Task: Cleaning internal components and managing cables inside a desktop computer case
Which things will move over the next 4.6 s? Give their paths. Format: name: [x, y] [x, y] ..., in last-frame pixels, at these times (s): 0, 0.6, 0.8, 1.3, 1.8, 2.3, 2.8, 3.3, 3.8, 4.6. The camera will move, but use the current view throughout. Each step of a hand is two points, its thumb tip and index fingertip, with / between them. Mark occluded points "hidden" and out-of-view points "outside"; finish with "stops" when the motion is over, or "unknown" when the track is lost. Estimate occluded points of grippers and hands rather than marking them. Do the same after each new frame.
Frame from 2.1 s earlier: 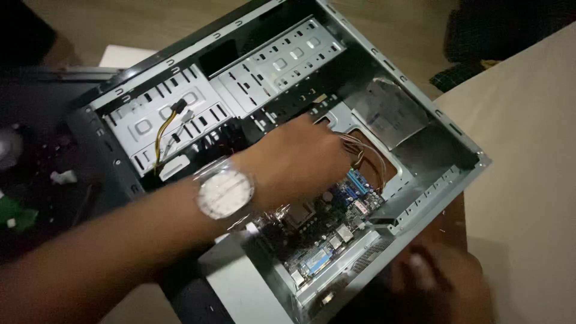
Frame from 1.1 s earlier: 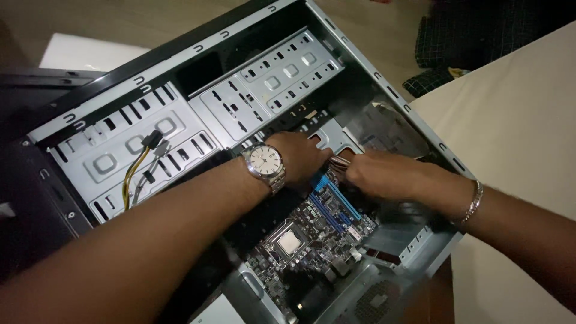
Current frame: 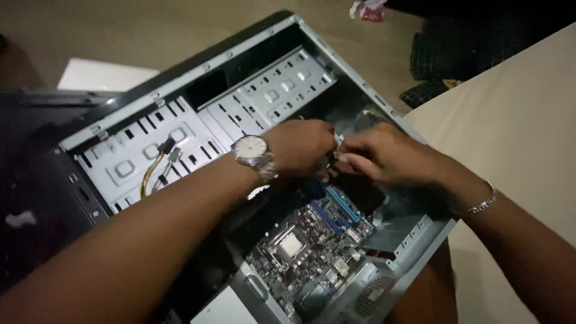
open desktop computer case: [256, 184] [256, 184] [256, 184] [256, 184] [256, 184] [256, 184] [265, 180] [246, 176] [258, 180] [247, 179]
bundle of thin cables with black connectors: [337, 151] [397, 157] [406, 158] [406, 156] [413, 167] [405, 185] [370, 181] [355, 191] [356, 197] [348, 187]
left hand: [326, 166]/[322, 153] [394, 167]/[388, 152] [405, 167]/[400, 151] [412, 176]/[407, 161] [417, 190]/[416, 171] [405, 194]/[405, 186] [361, 178]/[356, 174] [342, 188]/[345, 183] [337, 190]/[344, 189] [341, 196]/[343, 185]
right hand: [346, 163]/[348, 164] [408, 162]/[394, 161] [415, 164]/[394, 164] [408, 176]/[407, 162] [410, 171]/[412, 162] [400, 194]/[407, 182] [388, 277]/[401, 250] [365, 255]/[373, 261] [341, 321]/[356, 282] [358, 191]/[353, 182]

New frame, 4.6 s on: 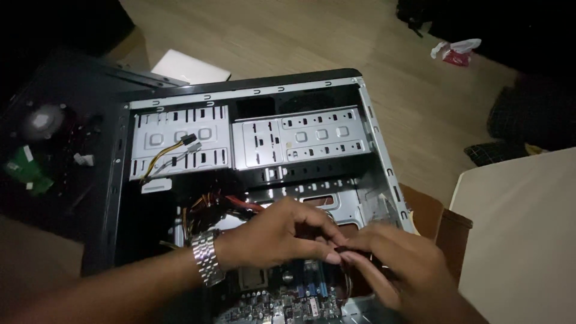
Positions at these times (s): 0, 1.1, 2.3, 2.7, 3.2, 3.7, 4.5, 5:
bundle of thin cables with black connectors: [340, 253] [334, 227] [330, 226] [346, 208] [336, 225] [348, 225] [335, 225] [337, 225]
left hand: [331, 259]/[338, 249] [320, 227]/[332, 212] [319, 234]/[315, 242] [322, 201]/[342, 199] [335, 225]/[342, 220] [340, 224]/[338, 226] [332, 226]/[340, 222] [340, 241]/[343, 226]
right hand: [348, 261]/[345, 250] [347, 261]/[339, 252] [366, 272]/[381, 285] [362, 224]/[349, 225] [345, 230]/[338, 241] [343, 233]/[336, 218] [342, 241]/[332, 229] [346, 233]/[335, 215]

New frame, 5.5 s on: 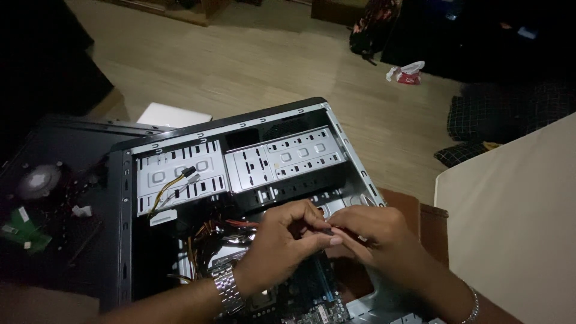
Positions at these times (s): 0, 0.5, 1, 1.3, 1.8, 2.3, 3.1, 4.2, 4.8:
paintbrush with red-tipped yellow handle: [415, 236] [415, 236] [415, 236] [415, 236] [415, 236] [415, 236] [389, 220] [414, 243] [378, 241]
bundle of thin cables with black connectors: [328, 229] [330, 226] [333, 227] [335, 233] [321, 216] [300, 205] [316, 233] [302, 233] [301, 233]
left hand: [334, 242]/[322, 237] [328, 233]/[330, 227] [333, 237]/[338, 226] [334, 246]/[339, 231] [323, 209]/[319, 206] [292, 184]/[308, 172] [317, 217]/[330, 211] [306, 243]/[306, 234] [302, 231]/[299, 227]
right hand: [333, 238]/[330, 230] [335, 236]/[331, 224] [336, 240]/[327, 223] [330, 248]/[325, 231] [339, 230]/[337, 222] [440, 301]/[443, 286] [387, 241]/[399, 226] [328, 243]/[324, 217] [325, 237]/[327, 226]

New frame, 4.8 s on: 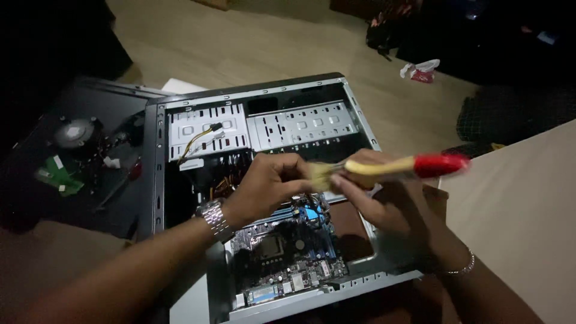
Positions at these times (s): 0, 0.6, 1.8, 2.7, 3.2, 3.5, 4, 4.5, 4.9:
paintbrush with red-tipped yellow handle: [387, 169] [400, 193] [382, 182] [337, 220] [360, 184] [416, 148] [385, 174] [397, 176] [413, 176]
bundle of thin cables with black connectors: [314, 187] [318, 189] [320, 192] [303, 167] [316, 175] [315, 174] [314, 186] [315, 190] [316, 192]
left hand: [315, 186]/[313, 182] [314, 185]/[311, 179] [321, 192]/[312, 192] [292, 136]/[293, 143] [314, 172]/[317, 168] [312, 178]/[312, 175] [306, 177]/[306, 174] [315, 186]/[308, 185] [317, 187]/[309, 192]
right hand: [337, 185]/[339, 176] [344, 172]/[347, 159] [338, 180]/[348, 174] [321, 198]/[316, 191] [325, 187]/[324, 178] [380, 143]/[355, 145] [323, 183]/[329, 171] [334, 184]/[341, 173] [356, 187]/[353, 177]

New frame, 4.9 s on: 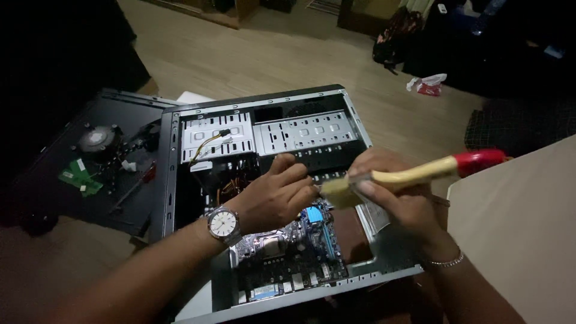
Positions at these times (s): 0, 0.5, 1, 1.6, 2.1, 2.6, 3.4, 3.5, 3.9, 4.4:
paintbrush with red-tipped yellow handle: [409, 176] [410, 176] [381, 188] [408, 190] [343, 200] [405, 174] hidden hidden hidden hidden
bundle of thin cables with black connectors: [320, 193] [318, 189] [317, 188] [317, 190] [302, 171] [311, 170] [306, 195] [306, 193] [304, 195] [286, 184]
left hand: [320, 188]/[312, 192] [314, 182]/[311, 185] [313, 182]/[310, 181] [312, 183]/[308, 181] [296, 150]/[293, 149] [299, 180]/[301, 162] [269, 195]/[276, 195] [277, 194]/[276, 197] stops
right hand: [356, 188]/[354, 179] [351, 184]/[352, 176] [339, 186]/[341, 175] [348, 188]/[348, 180] [338, 199]/[326, 184] [385, 177]/[376, 160] [417, 213]/[420, 201] [416, 212]/[418, 202] [423, 183]/[413, 153] [294, 187]/[294, 193]

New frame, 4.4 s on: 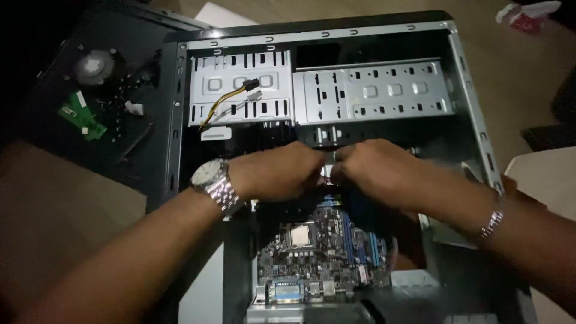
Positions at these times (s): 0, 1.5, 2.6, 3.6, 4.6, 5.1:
bundle of thin cables with black connectors: [329, 162] [334, 166] [338, 169] [358, 175] [349, 168] [335, 164]
left hand: [313, 182]/[315, 184] [322, 181]/[322, 181] [326, 182]/[323, 181] [323, 179]/[321, 172] [311, 177]/[313, 165] [305, 187]/[305, 184]
right hand: [340, 166]/[337, 172] [343, 181]/[345, 180] [346, 176]/[358, 180] [518, 125]/[525, 118] [547, 177]/[550, 181] [366, 176]/[357, 182]

